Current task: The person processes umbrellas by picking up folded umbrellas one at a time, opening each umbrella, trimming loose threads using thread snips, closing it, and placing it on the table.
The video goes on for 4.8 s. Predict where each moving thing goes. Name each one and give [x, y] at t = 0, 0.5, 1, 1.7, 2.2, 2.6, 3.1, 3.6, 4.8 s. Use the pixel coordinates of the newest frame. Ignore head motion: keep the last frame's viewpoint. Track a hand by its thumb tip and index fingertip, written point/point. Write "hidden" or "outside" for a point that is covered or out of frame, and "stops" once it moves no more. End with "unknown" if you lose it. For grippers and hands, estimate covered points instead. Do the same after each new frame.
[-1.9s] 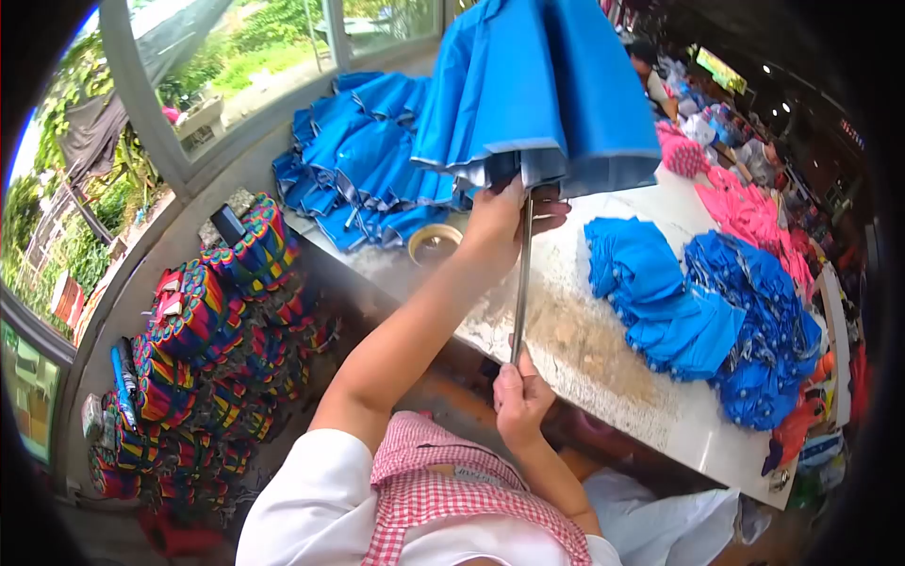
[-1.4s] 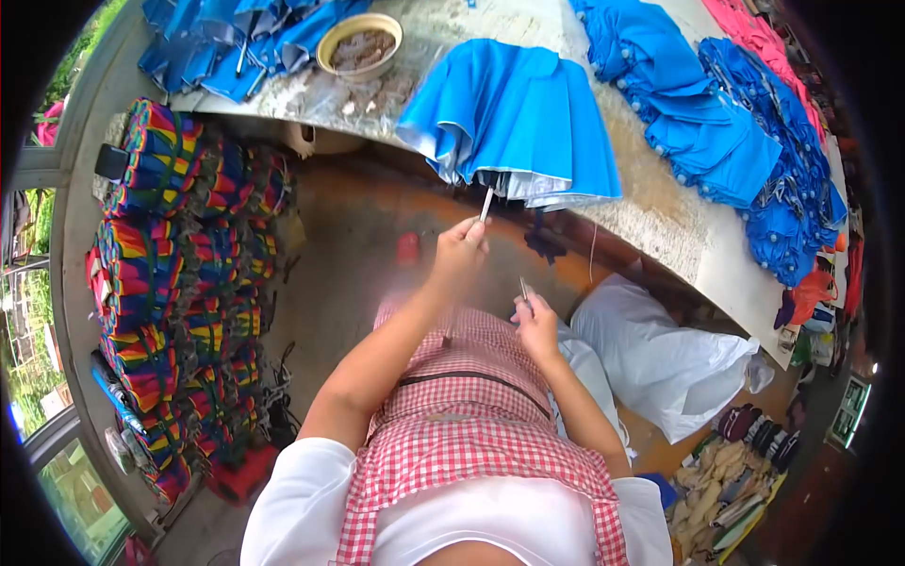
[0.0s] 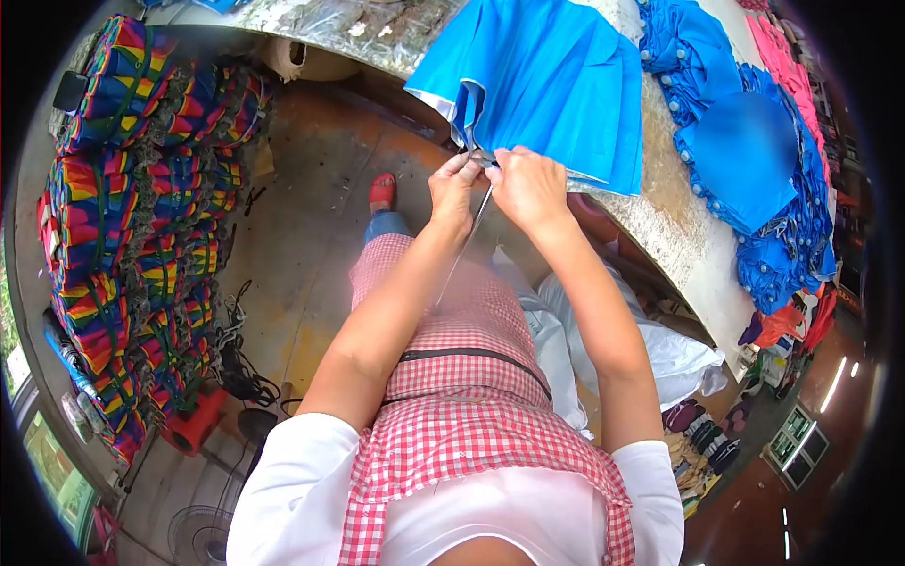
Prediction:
blue folding umbrella: [537, 88] [542, 85] [556, 55] [532, 64] hidden hidden outside outside outside
blue folding umbrella: hidden hidden hidden hidden hidden hidden hidden [737, 55] outside
blue thread snips: [488, 160] [538, 165] [581, 239] [617, 211] [648, 185] [640, 174] [632, 164] stops
left hand: [478, 159]/[482, 154] [474, 190]/[482, 187] [488, 198]/[488, 178] [428, 141]/[375, 106] unknown
right hand: [493, 169]/[505, 167] [543, 174]/[551, 167] [587, 256]/[594, 242] [466, 201]/[485, 179] [665, 182]/[687, 172] [626, 144]/[650, 131] outside [716, 86]/[720, 73] [629, 60]/[601, 52]

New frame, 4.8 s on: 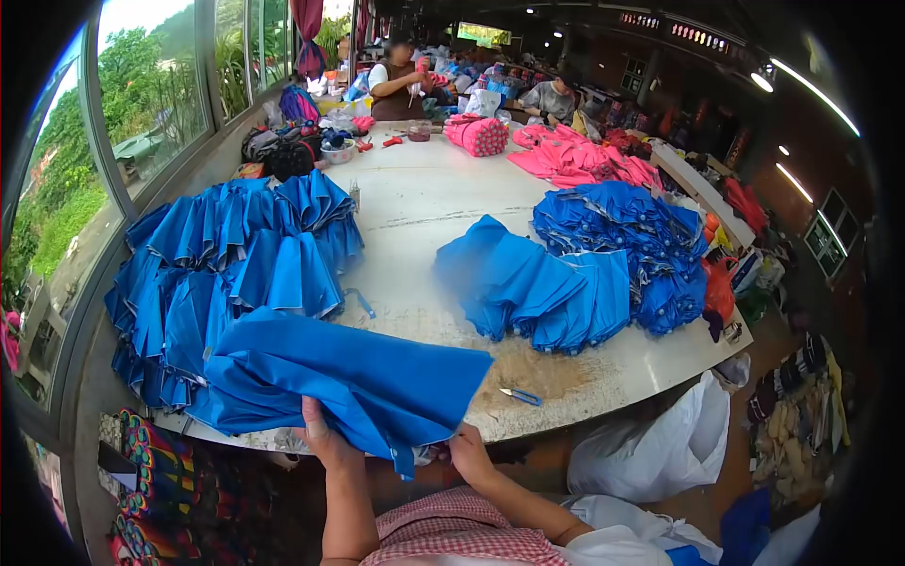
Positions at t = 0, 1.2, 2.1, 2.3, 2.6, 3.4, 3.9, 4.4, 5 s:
blue folding umbrella: [346, 379] [283, 322] [196, 166] [190, 173] [340, 215] [411, 403] [402, 392] [406, 376] [469, 415]
blue thread snips: [522, 396] [522, 396] [522, 396] [522, 396] [522, 396] [522, 396] [522, 396] [514, 392] [559, 427]
left hand: [305, 395]/[304, 371] [378, 398]/[391, 389] [200, 109]/[228, 114] [206, 105]/[230, 114] [405, 334]/[423, 327] [448, 512]/[446, 509] [352, 416]/[338, 407] [377, 360]/[389, 360] [504, 481]/[499, 484]
right hand: [446, 419]/[436, 422] [490, 487]/[489, 466] [524, 501]/[490, 498] [520, 507]/[484, 503] [487, 485]/[463, 477] [473, 521]/[468, 523] [503, 519]/[496, 508] [521, 392]/[523, 379] [552, 426]/[552, 433]

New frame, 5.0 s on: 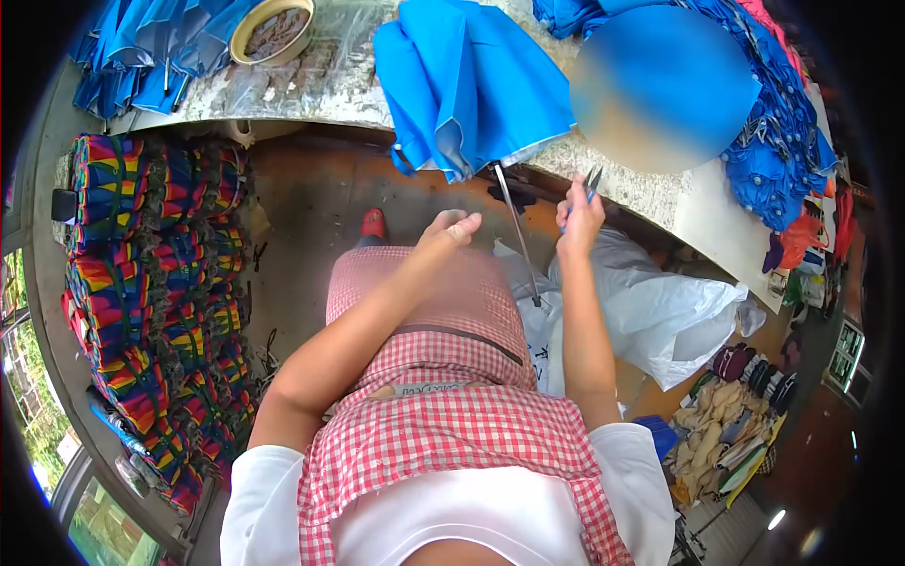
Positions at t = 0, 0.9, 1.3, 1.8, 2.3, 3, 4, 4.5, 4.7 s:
blue folding umbrella: [470, 88] [470, 88] [464, 76] outside [337, 78] [397, 286] outside outside outside
blue thread snips: [588, 188] [557, 191] [551, 154] [542, 112] [583, 142] [570, 135] stops
left hand: [473, 216]/[469, 218] [476, 236]/[474, 229] [337, 137]/[321, 124] unknown
right hand: [580, 180]/[576, 190] [557, 204]/[564, 190] [505, 246]/[513, 242] [555, 126]/[569, 111] [570, 117]/[580, 99] [517, 268]/[512, 248] [344, 9]/[351, 8] [604, 134]/[612, 146] [646, 189]/[636, 206]

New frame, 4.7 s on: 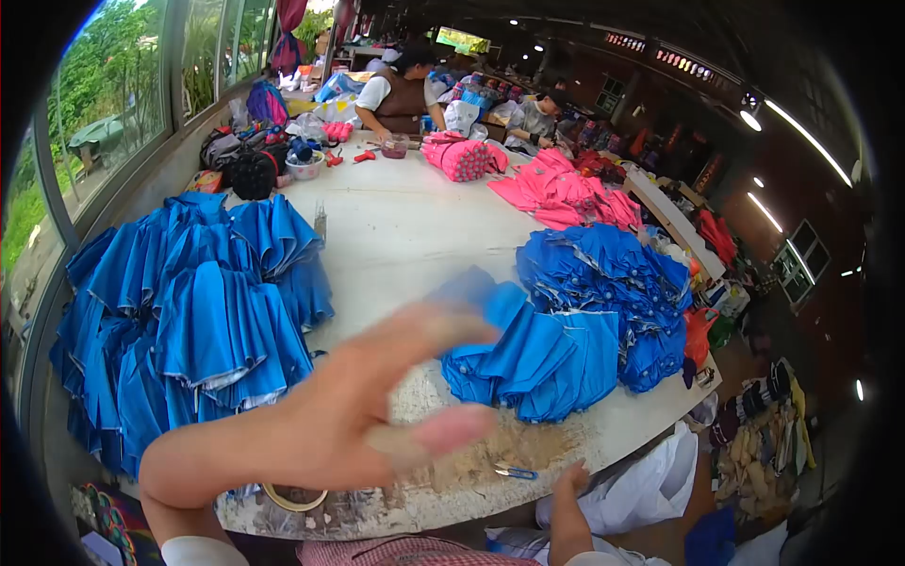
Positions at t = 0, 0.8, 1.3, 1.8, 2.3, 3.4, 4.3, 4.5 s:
left hand: [475, 428]/[483, 340] [595, 501]/[605, 478] [410, 540]/[402, 538] [410, 532]/[401, 531] [410, 531]/[400, 529] [408, 532]/[398, 530] [406, 537]/[395, 533] [403, 538]/[392, 534]
right hand: [578, 463]/[577, 473] [595, 462]/[587, 476] stops

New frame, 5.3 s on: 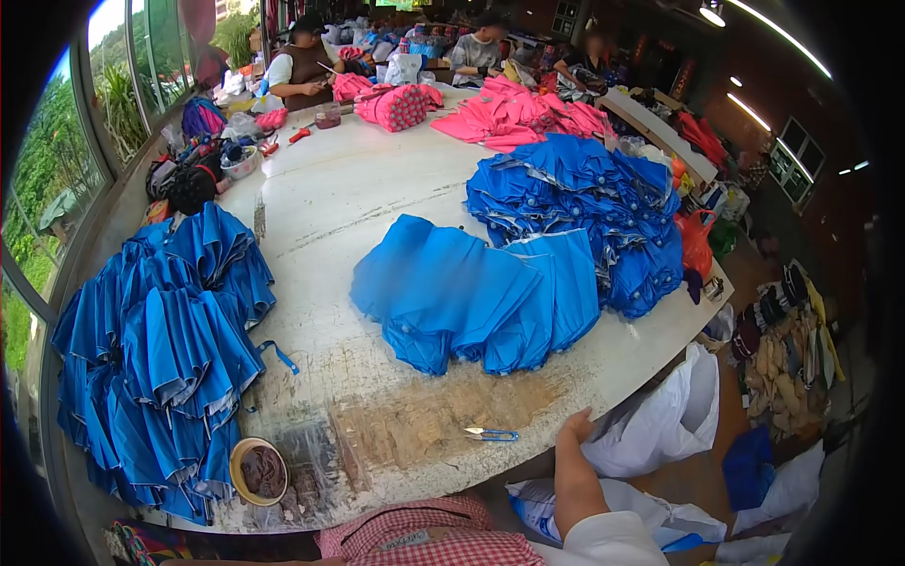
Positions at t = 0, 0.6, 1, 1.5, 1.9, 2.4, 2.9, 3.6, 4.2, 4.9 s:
blue folding umbrella: hidden [435, 278] [430, 269] [352, 528] [302, 546] outside [214, 498] [170, 491] hidden [210, 491]
left hand: [346, 535]/[335, 530] outside outside [411, 539]/[381, 505] outside outside outside outside/[290, 549] unknown
right hand: [591, 407]/[587, 425] [574, 417]/[583, 415] [444, 311]/[439, 306] outside outside outside outside outside outside outside

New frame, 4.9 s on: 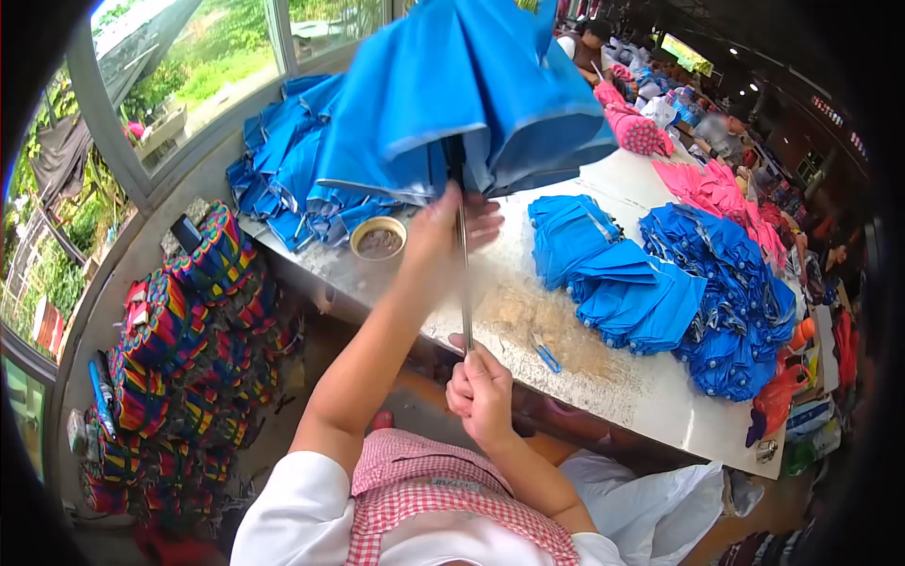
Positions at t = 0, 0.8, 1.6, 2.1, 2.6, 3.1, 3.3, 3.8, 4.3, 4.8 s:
blue folding umbrella: [460, 106] [441, 300] [450, 309] [437, 317] [437, 317] [437, 317] [437, 317] [484, 305] [466, 147] [471, 453]
blue thread snips: [546, 357] [544, 353] [579, 388] [549, 395] [508, 373] [500, 375] [493, 383] [584, 360] [598, 366] [598, 366]
left hand: [459, 193]/[480, 204] [435, 394]/[438, 395] [428, 393]/[439, 397] [342, 407]/[360, 415] [346, 401]/[331, 420] [341, 394]/[319, 413] [341, 389]/[344, 389] [479, 304]/[446, 275] [433, 170]/[426, 156] [447, 425]/[455, 417]
right hand: [473, 356]/[450, 344] [536, 360]/[544, 352] [576, 373]/[577, 372] [536, 396]/[543, 386] [504, 382]/[503, 371] [499, 379]/[498, 369] [497, 385]/[496, 374] [569, 382]/[581, 369] [545, 499]/[553, 490] [555, 444]/[556, 431]

